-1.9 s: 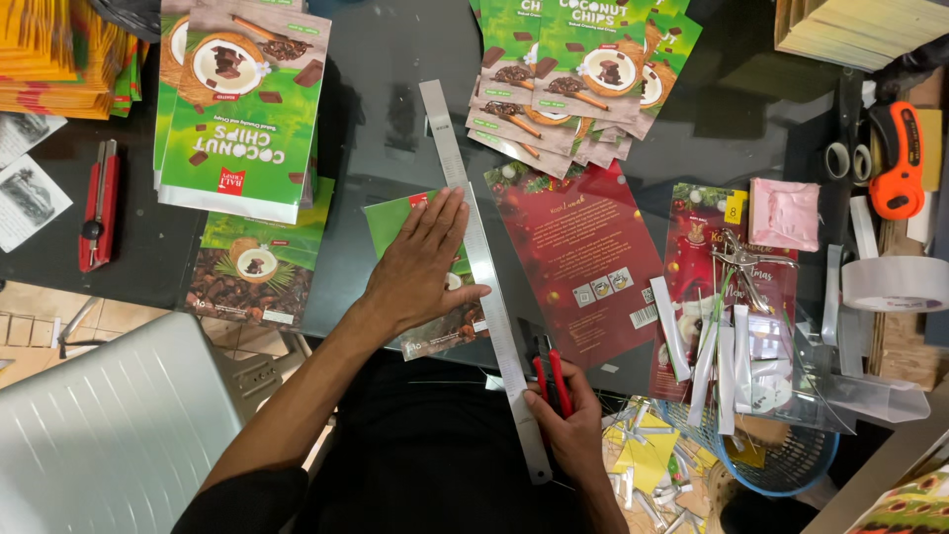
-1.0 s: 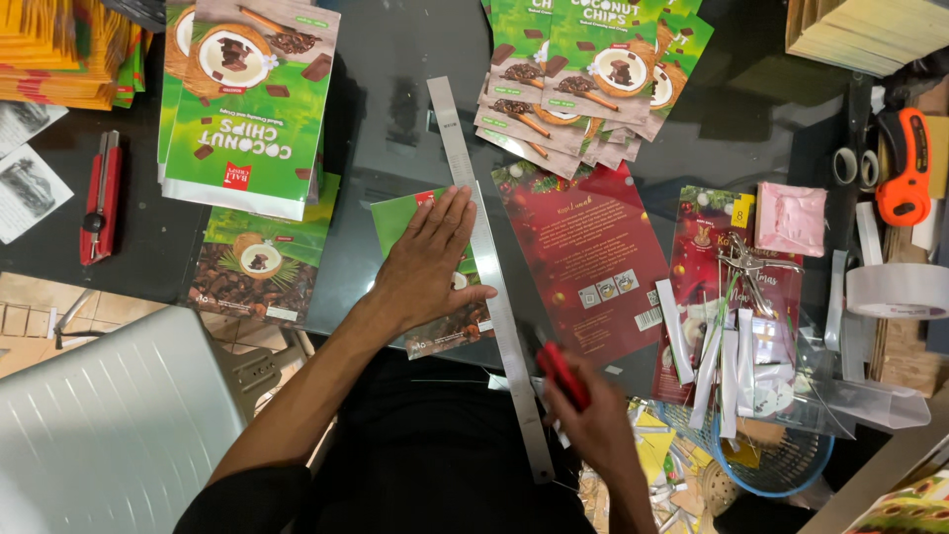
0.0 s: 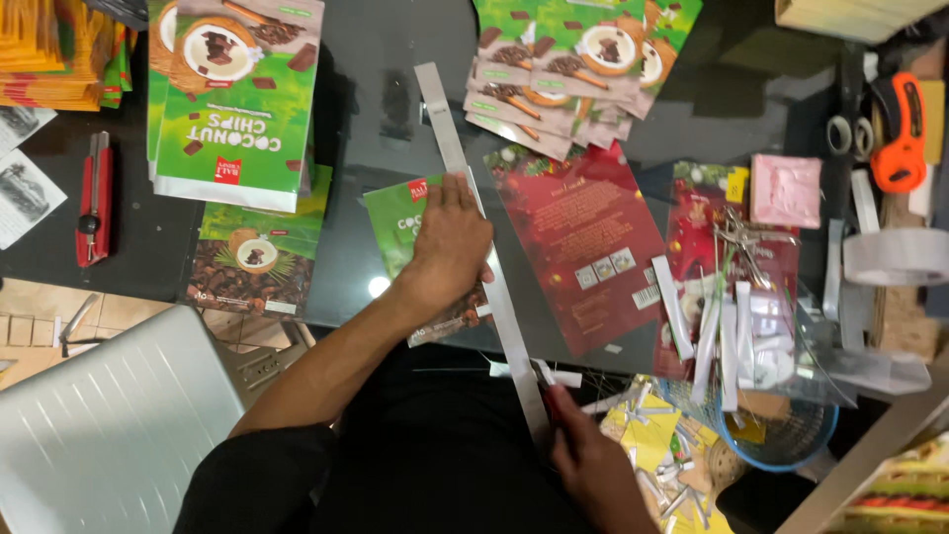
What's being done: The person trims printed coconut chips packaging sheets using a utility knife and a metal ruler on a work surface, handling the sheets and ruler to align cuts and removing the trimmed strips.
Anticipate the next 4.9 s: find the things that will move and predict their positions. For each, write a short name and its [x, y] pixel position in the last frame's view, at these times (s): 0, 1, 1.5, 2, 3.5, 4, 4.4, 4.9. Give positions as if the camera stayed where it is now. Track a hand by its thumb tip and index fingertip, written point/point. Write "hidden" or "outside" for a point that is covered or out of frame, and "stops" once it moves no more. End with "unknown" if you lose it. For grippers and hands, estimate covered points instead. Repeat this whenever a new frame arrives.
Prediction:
long steel ruler: [485, 260] [462, 271] [463, 275] [462, 271] stops
red utility knife: [552, 398] [627, 245] [603, 160] [616, 337] [488, 219] [514, 276] [692, 341] [539, 380]
left hand: [490, 280]/[468, 204] [461, 286]/[454, 206] [462, 286]/[462, 212] [459, 214]/[458, 179] [449, 199]/[470, 175] [455, 207]/[472, 177] [528, 338]/[546, 281] [439, 244]/[461, 206]
right hand: [557, 440]/[554, 389] [576, 276]/[628, 245] [557, 202]/[608, 158] [600, 352]/[623, 320] [490, 256]/[483, 203] [515, 312]/[510, 250] [664, 351]/[679, 339] [520, 401]/[523, 372]

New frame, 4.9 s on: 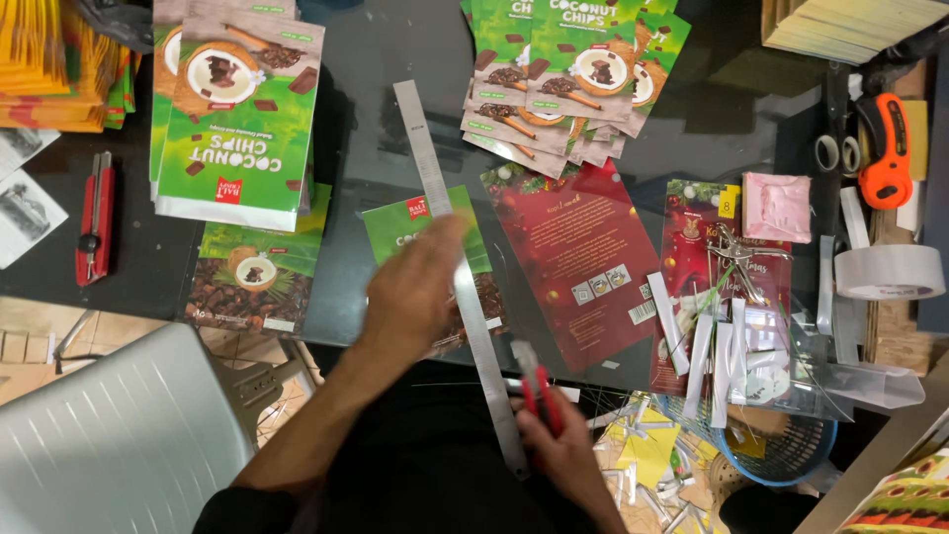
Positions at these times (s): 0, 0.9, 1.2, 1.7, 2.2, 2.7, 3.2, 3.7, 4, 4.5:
long steel ruler: [463, 279] [464, 265] [468, 259] [466, 255] [466, 258] [469, 255] [470, 258] [475, 272] [482, 261] [482, 261]
red utility knife: [540, 393] [532, 363] [533, 363] [531, 364] [521, 276] [484, 254] [676, 428] [534, 386] [572, 367] [786, 364]
green coconut chips packaging sheet: [433, 273] [399, 278] [398, 278] [396, 276] [397, 278] [400, 277] [401, 279] [395, 304] [432, 334] [525, 59]
left hand: [441, 258]/[463, 221] [439, 291]/[458, 229] [479, 302]/[469, 229] [484, 310]/[466, 227] [489, 313]/[469, 232] [473, 289]/[470, 231] [530, 409]/[549, 322] [411, 385]/[436, 299] [371, 349]/[380, 338] [382, 181]/[351, 108]
right hand: [521, 415]/[524, 385] [508, 388]/[516, 360] [509, 384]/[517, 358] [509, 386]/[519, 356] [515, 301]/[524, 244] [484, 294]/[479, 236] [647, 441]/[668, 420] [514, 405]/[517, 386] [552, 374]/[562, 337] [747, 363]/[797, 369]

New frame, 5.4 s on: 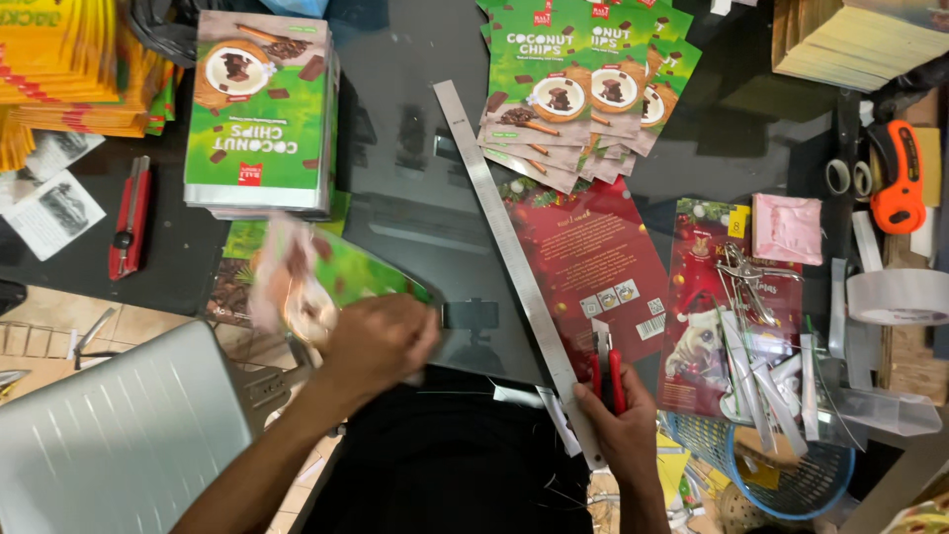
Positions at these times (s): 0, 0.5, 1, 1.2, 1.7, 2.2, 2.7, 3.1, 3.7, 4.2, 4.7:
long steel ruler: [520, 276] [522, 272] [518, 276] [517, 279] [505, 286] [495, 272] [492, 264] [489, 262] [490, 263] [494, 268] [494, 277]
red utility knife: [608, 374] [605, 374] [601, 371] [600, 370] [581, 389] [556, 393] [557, 394] [553, 393] [508, 257] [560, 434] [546, 263]
green coconut chips packaging sheet: [341, 297] [397, 263] [191, 81] [292, 178] [431, 302] [429, 287] [428, 285] [426, 285] [426, 285] [427, 293] [430, 296]
left hand: [431, 314]/[416, 339] [408, 341]/[421, 312] [236, 192]/[241, 188] [348, 281]/[351, 270] [482, 326]/[479, 267] [506, 330]/[491, 245] [504, 329]/[489, 244] [505, 329]/[488, 244] [506, 331]/[491, 246] [507, 327]/[493, 264] [506, 333]/[493, 250]
right hand: [577, 388]/[591, 373] [577, 387]/[590, 370] [572, 387]/[585, 369] [572, 387]/[583, 370] [552, 405]/[565, 382] [531, 404]/[541, 386] [533, 403]/[542, 383] [532, 404]/[545, 389] [504, 281]/[496, 238] [556, 471]/[556, 414] [516, 306]/[565, 248]

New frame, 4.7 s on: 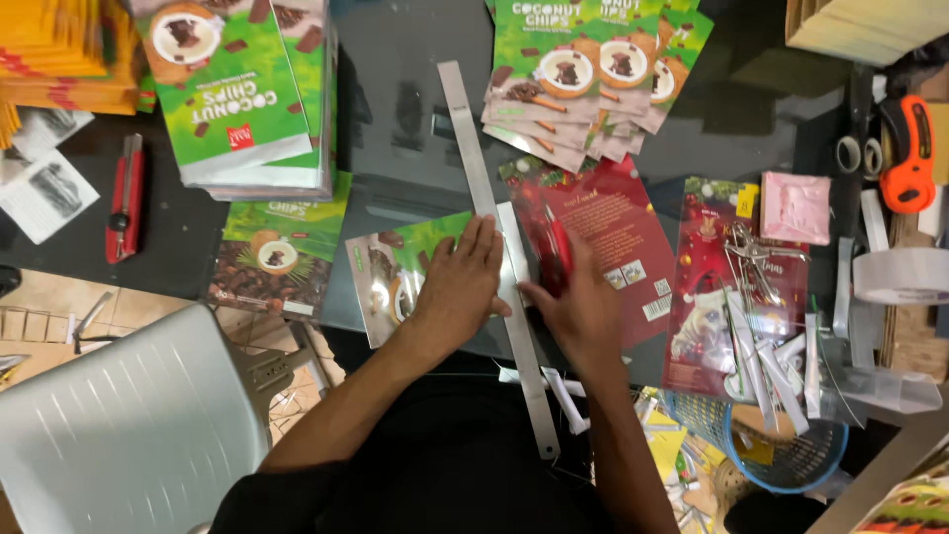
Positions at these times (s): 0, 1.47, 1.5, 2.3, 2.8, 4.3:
red utility knife: [550, 245] [560, 322] [568, 329] [551, 361] [542, 363] [492, 206]
green coconut chips packaging sheet: [432, 279] [426, 274] [427, 273] [428, 254] stops
white trimmed strip: [515, 252] [707, 269] stops
left hand: [508, 315]/[496, 232] [510, 311]/[498, 232] [510, 311]/[499, 232] [463, 257]/[462, 194] [464, 255]/[478, 197] [495, 290]/[477, 197]
right hand: [520, 289]/[569, 229] [559, 348]/[555, 289] [564, 355]/[567, 294] [524, 379]/[543, 354] [520, 379]/[536, 347] [491, 228]/[484, 175]

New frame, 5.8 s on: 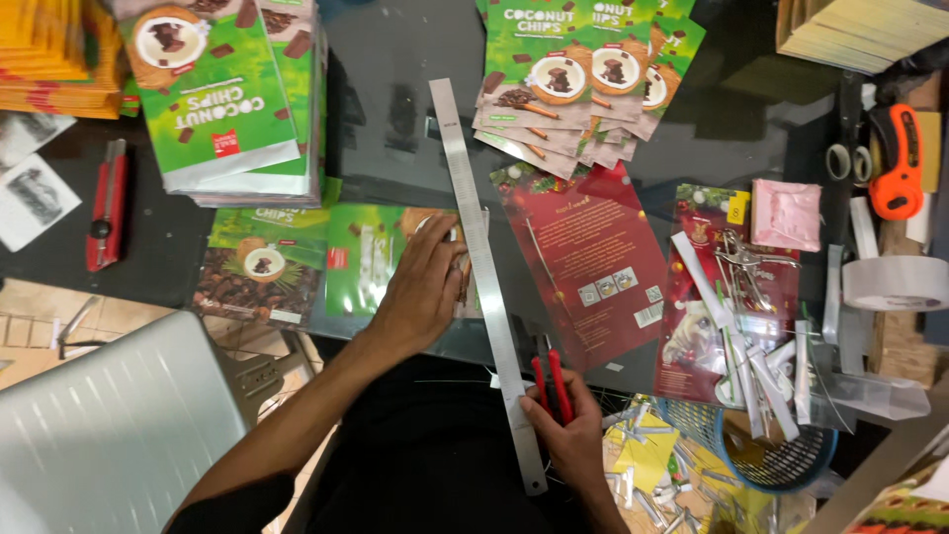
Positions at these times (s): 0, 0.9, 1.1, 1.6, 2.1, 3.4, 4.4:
long steel ruler: [488, 286] [483, 270] [484, 266] [483, 266] [489, 266] [530, 283] [502, 287]
red utility knife: [552, 381] [543, 374] [553, 367] [496, 240] [560, 425] [610, 346] [560, 377]
green coconut chips packaging sheet: [405, 263] [409, 274] [407, 273] [410, 274] [413, 272] [437, 285] [448, 271]
left hand: [457, 269]/[465, 252] [493, 301]/[478, 223] [494, 301]/[479, 223] [487, 275]/[483, 222] [493, 294]/[479, 254] [378, 329]/[443, 317] [506, 292]/[489, 212]
right hand: [526, 399]/[541, 382] [522, 388]/[533, 366] [536, 383]/[548, 359] [496, 273]/[489, 215] [563, 464]/[554, 407] [582, 370]/[594, 352] [538, 390]/[548, 372]

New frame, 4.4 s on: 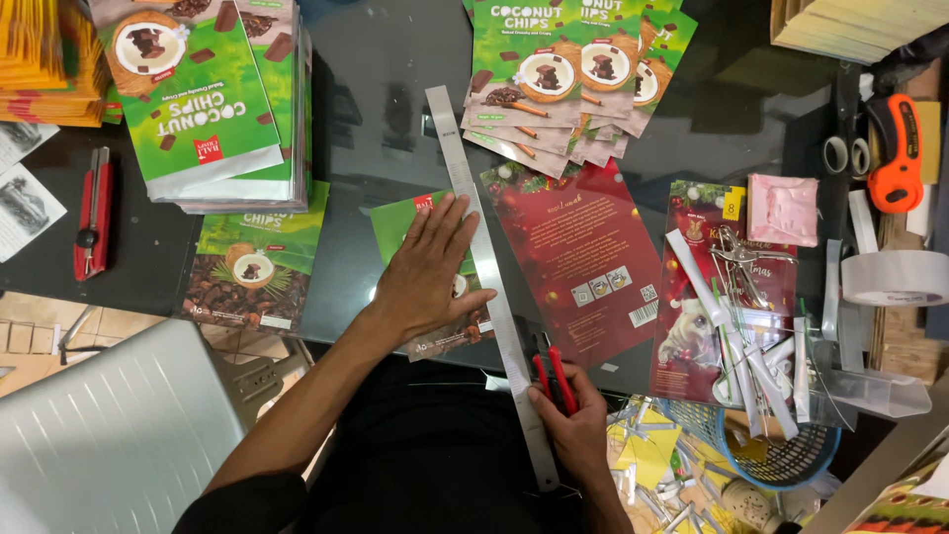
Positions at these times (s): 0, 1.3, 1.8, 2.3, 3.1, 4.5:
long steel ruler: [492, 289] [490, 282] [491, 276] [495, 281] [481, 292] [505, 259]
red utility knife: [553, 378] [559, 323] [494, 225] [634, 450] [556, 371] [522, 384]
left hand: [496, 294]/[477, 214] [497, 291]/[474, 208] [482, 243]/[482, 208] [515, 218]/[472, 247] [482, 322]/[469, 245] [495, 343]/[480, 267]
right hand: [531, 392]/[541, 374] [541, 344]/[558, 294] [495, 252]/[488, 195] [613, 460]/[628, 425] [541, 384]/[545, 354] [522, 419]/[520, 367]

